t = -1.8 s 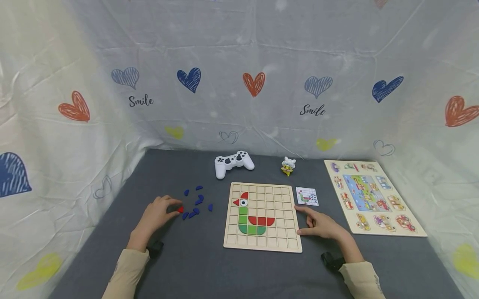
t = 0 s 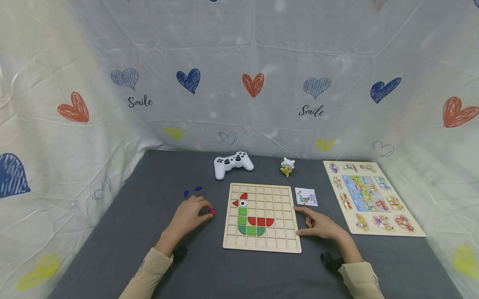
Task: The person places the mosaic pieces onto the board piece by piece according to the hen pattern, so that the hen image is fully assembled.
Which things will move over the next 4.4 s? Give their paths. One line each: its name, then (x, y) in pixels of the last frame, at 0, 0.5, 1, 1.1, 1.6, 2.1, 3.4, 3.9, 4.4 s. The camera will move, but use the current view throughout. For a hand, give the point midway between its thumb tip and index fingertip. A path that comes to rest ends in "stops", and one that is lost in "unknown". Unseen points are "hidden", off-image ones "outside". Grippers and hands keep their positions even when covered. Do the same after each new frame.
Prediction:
red triangular mosaic piece: (213, 212) (228, 219) (240, 226) (243, 229) (249, 238) (251, 241) stops
left hand: (211, 214) (226, 221) (239, 229) (242, 231) (248, 240) (250, 242) (243, 242) (223, 233) (195, 225)

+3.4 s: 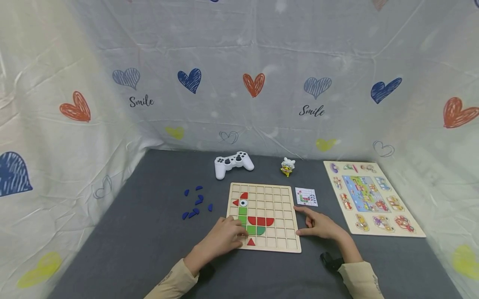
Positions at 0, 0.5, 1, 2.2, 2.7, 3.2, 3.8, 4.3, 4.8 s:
blue half-moon mosaic piece: (185, 216) (185, 216) hidden (182, 216) (183, 217) (185, 219) (206, 219) (224, 218) (240, 218)
left hand: (243, 241) (223, 232) (195, 225) (180, 218) (180, 219) (184, 222) (204, 222) (223, 222) (239, 221)

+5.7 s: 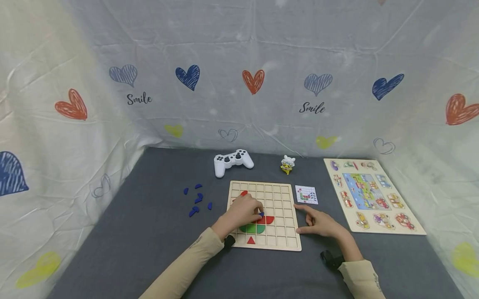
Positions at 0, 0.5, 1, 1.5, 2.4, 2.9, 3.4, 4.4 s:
blue half-moon mosaic piece: (262, 214) (269, 208) (272, 210) stops
left hand: (261, 216) (269, 212) (272, 212) (272, 212) (252, 206) (229, 202) (206, 196) (186, 193)

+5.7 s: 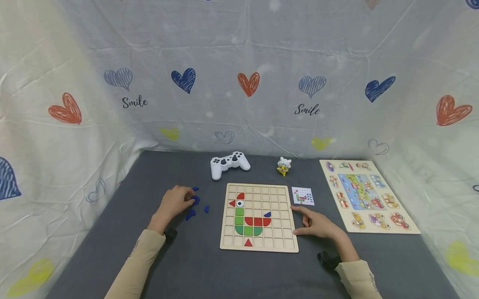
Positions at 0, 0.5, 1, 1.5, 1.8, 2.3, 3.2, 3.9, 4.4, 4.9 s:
blue half-moon mosaic piece: (195, 198) (210, 198) (226, 201) (238, 203) (245, 204) (253, 205) (271, 204) (277, 204) stops
left hand: (193, 199) (208, 200) (224, 203) (237, 205) (244, 205) (253, 207) (271, 206) stops

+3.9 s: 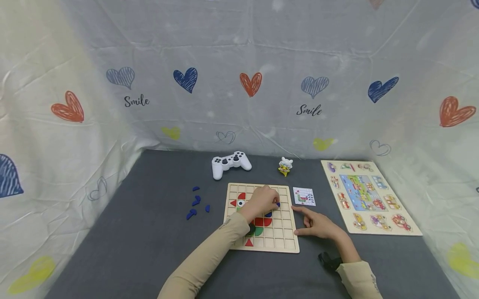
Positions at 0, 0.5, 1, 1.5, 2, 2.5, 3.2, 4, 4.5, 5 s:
left hand: (277, 206) (278, 208) (274, 206) (264, 205) (245, 201) (222, 197) (201, 194) (194, 189) (195, 190) (200, 190)

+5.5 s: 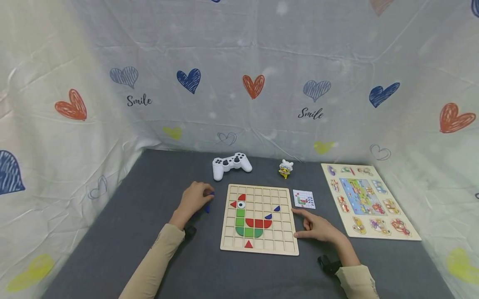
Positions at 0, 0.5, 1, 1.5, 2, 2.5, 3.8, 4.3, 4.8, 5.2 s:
blue half-moon mosaic piece: (212, 194) (224, 197) (236, 199) (251, 203) (265, 208) (275, 212) (278, 217) stops
left hand: (212, 195) (223, 199) (237, 202) (252, 206) (266, 210) (275, 214) (278, 216) (266, 212) (248, 209) (231, 209)

